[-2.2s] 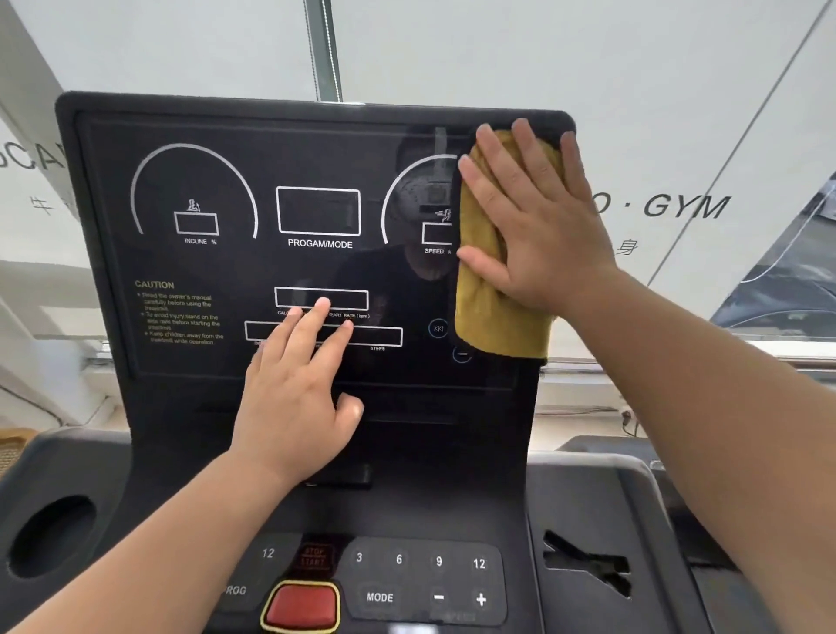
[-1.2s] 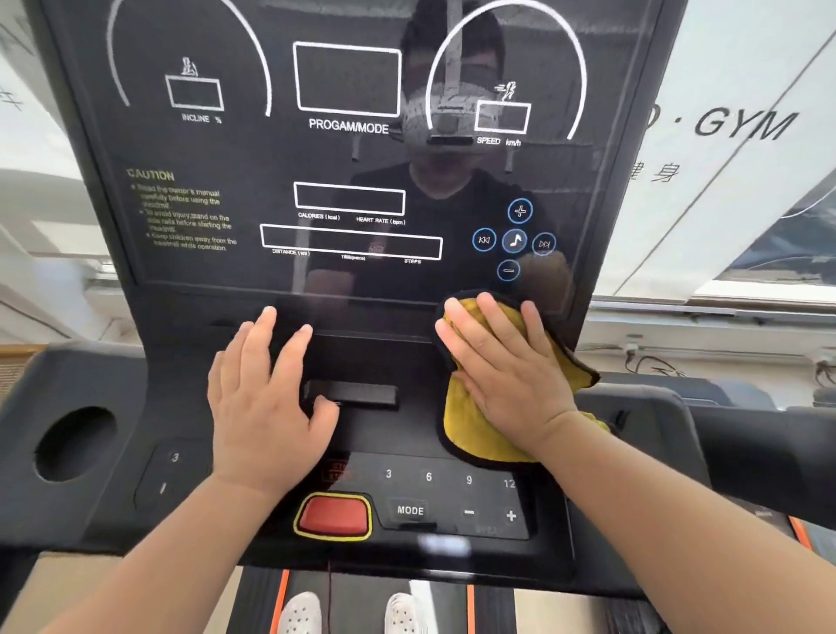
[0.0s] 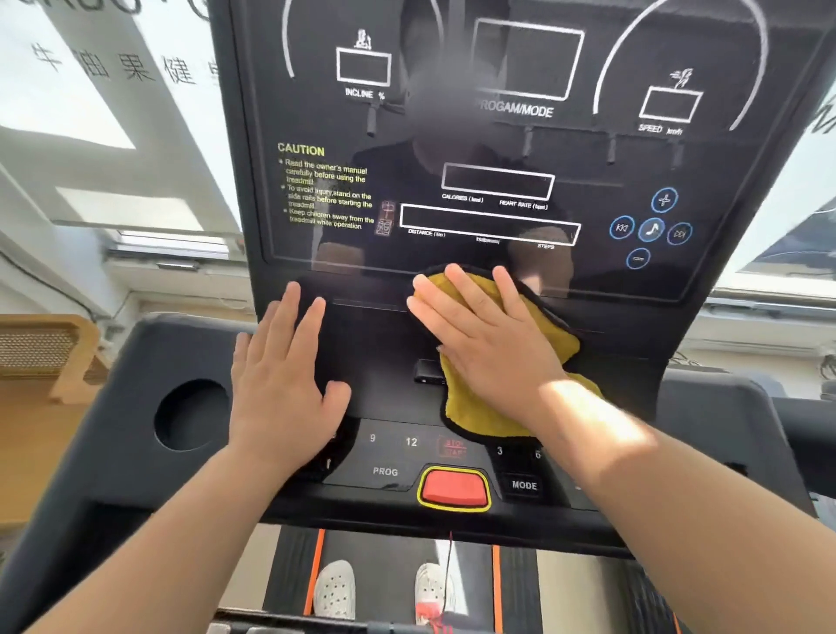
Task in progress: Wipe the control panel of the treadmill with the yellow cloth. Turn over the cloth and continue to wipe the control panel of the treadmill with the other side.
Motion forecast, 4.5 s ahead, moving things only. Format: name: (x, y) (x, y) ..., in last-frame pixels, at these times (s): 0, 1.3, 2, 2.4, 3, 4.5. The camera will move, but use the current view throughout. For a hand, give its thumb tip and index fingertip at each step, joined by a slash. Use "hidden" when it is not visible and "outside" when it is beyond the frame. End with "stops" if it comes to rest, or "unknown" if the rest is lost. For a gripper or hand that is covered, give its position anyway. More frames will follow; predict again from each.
yellow and dark gray cleaning cloth: (502, 356) (658, 236) (708, 175) (591, 155) (636, 159) (563, 502)
left hand: (331, 385)/(316, 305) (446, 333)/(453, 241) (463, 281)/(460, 191) (440, 275)/(433, 182) (482, 270)/(468, 189) (503, 538)/(502, 528)
right hand: (447, 334)/(419, 286) (618, 172)/(727, 95) (651, 141)/(750, 20) (510, 129)/outside (563, 111)/outside (551, 476)/(569, 463)

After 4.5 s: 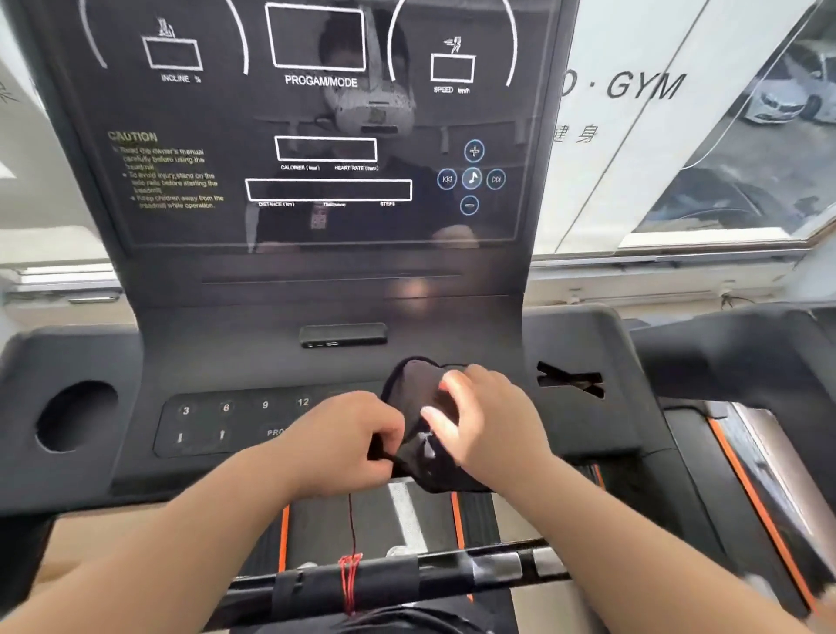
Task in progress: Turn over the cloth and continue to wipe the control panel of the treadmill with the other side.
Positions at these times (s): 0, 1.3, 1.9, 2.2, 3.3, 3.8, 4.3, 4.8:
yellow and dark gray cleaning cloth: (438, 425) (447, 426) (464, 411) (462, 406) (438, 407) (460, 406) (333, 423) (236, 451)
left hand: (384, 464)/(383, 456) (348, 412)/(352, 408) (361, 396)/(379, 399) (335, 395)/(356, 391) (258, 421)/(241, 399) (216, 421)/(203, 402) (127, 440)/(131, 408) (87, 445)/(110, 414)
right hand: (427, 406)/(447, 394) (470, 368)/(484, 390) (484, 329)/(490, 312) (408, 393)/(472, 341) (374, 417)/(398, 349) (382, 421)/(443, 341) (244, 444)/(316, 366) (153, 504)/(170, 424)

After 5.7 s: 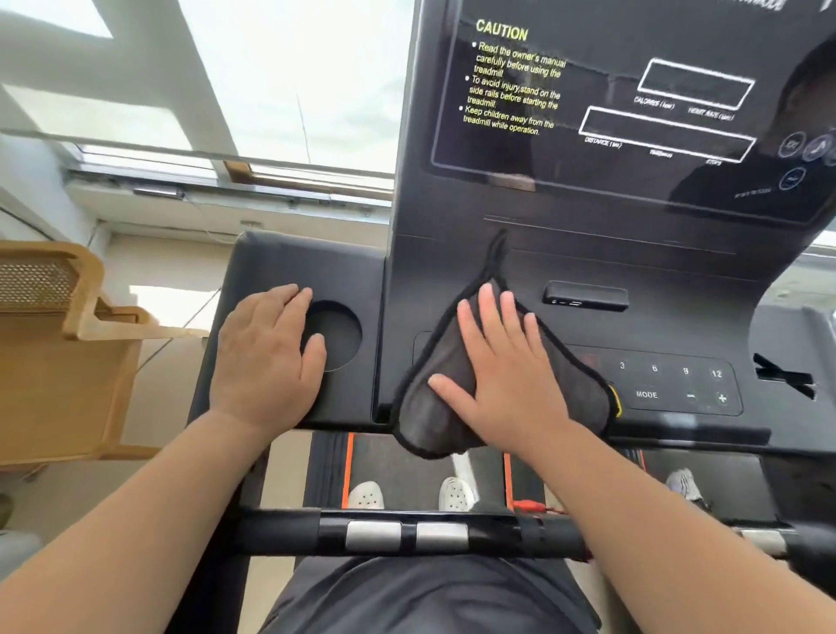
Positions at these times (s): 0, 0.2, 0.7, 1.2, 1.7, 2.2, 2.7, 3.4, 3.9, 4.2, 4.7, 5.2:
yellow and dark gray cleaning cloth: (499, 376) (461, 355) (508, 376) (447, 330) (493, 232) outside (574, 162) (527, 94) outside (547, 59) (654, 19) (613, 113)
left hand: (312, 333)/(299, 296) (305, 330)/(298, 296) (310, 324)/(306, 295) (317, 318)/(319, 292) (387, 175)/(386, 138) (380, 127)/(419, 87) (390, 121)/(434, 62) (403, 95)/(411, 105) (357, 115)/(415, 107) (352, 116)/(393, 104) (427, 99)/(421, 71) (470, 167)/(410, 82)
right hand: (434, 375)/(464, 305) (385, 343)/(434, 264) (443, 400)/(462, 319) (378, 328)/(382, 239) (444, 212)/(524, 102) outside (477, 191)/(512, 51) (425, 135)/outside outside (435, 103)/outside (541, 58)/outside (506, 143)/outside

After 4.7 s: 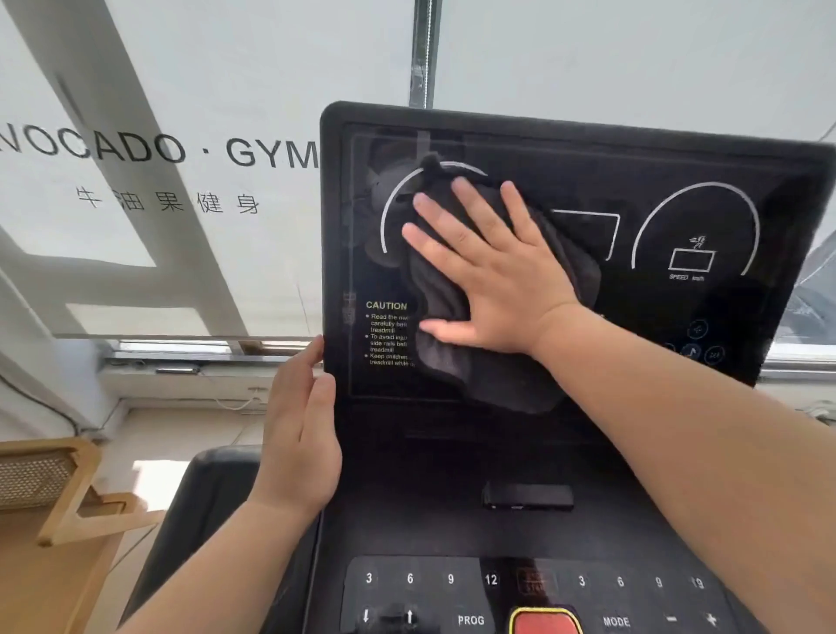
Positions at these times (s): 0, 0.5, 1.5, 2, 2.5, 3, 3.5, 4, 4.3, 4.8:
yellow and dark gray cleaning cloth: (500, 288) (494, 346) (556, 363) (657, 287) (624, 356) (707, 326) (685, 356) (729, 320) (724, 270) (678, 496)
left hand: (318, 371)/(328, 335) (374, 404)/(323, 340) (449, 425)/(425, 374) (513, 464)/(492, 412) (511, 478)/(489, 424) (566, 472)/(546, 430) (574, 500)/(550, 449) (575, 494)/(555, 452) (570, 492)/(553, 448) (568, 505)/(549, 449)
right hand: (425, 314)/(414, 215) (413, 371)/(412, 278) (483, 393)/(472, 312) (572, 310)/(576, 213) (535, 385)/(555, 287) (622, 345)/(644, 249) (610, 372)/(640, 281) (667, 329)/(710, 235) (653, 267)/(721, 167) (632, 484)/(662, 415)

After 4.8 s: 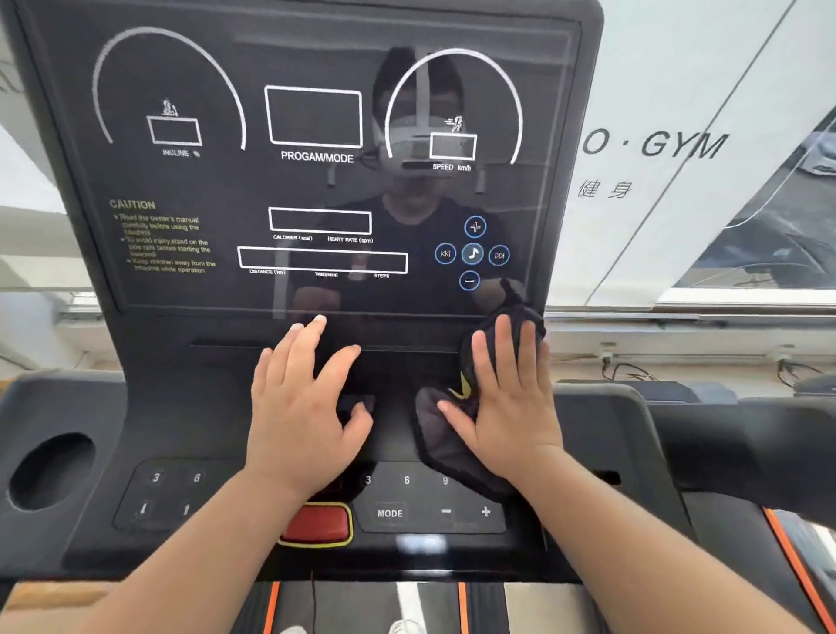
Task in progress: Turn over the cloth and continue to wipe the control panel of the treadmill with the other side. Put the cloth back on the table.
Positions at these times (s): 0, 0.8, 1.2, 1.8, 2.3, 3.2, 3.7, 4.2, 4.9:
yellow and dark gray cleaning cloth: (486, 405) (408, 383) (271, 376) (397, 441) (418, 485) (157, 502) (133, 517) outside outside
left hand: (356, 411)/(348, 359) (232, 430)/(214, 375) (171, 445)/(145, 389) (237, 459)/(216, 402) (168, 497)/(157, 463) (10, 566)/(16, 546) (41, 571)/(20, 569) outside outside
right hand: (445, 396)/(482, 328) (337, 382)/(316, 316) (184, 394)/(159, 311) (343, 474)/(334, 392) (357, 529)/(356, 441) (9, 532)/(83, 437) (151, 461)/(151, 417) (70, 473)/(24, 488) outside

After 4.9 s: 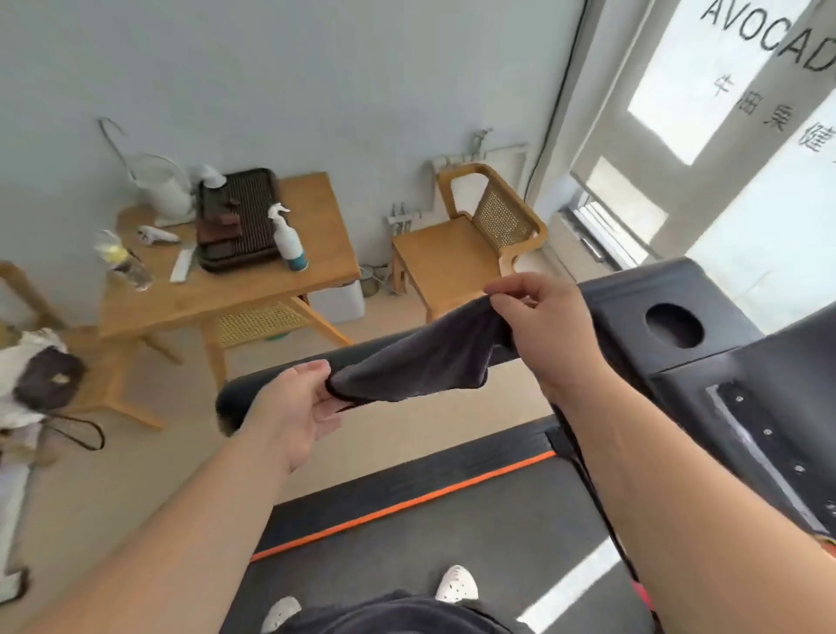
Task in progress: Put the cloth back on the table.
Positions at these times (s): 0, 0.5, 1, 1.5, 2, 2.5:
yellow and dark gray cleaning cloth: (421, 356) (123, 428) (58, 413) (39, 335) (1, 300) outside
left hand: (331, 374)/(334, 364) (58, 460)/(68, 424) outside outside outside outside/(2, 251)
right hand: (499, 296)/(484, 291) (186, 353)/(158, 347) (141, 349)/(114, 344) (129, 308)/(113, 300) (74, 263)/(74, 270) outside

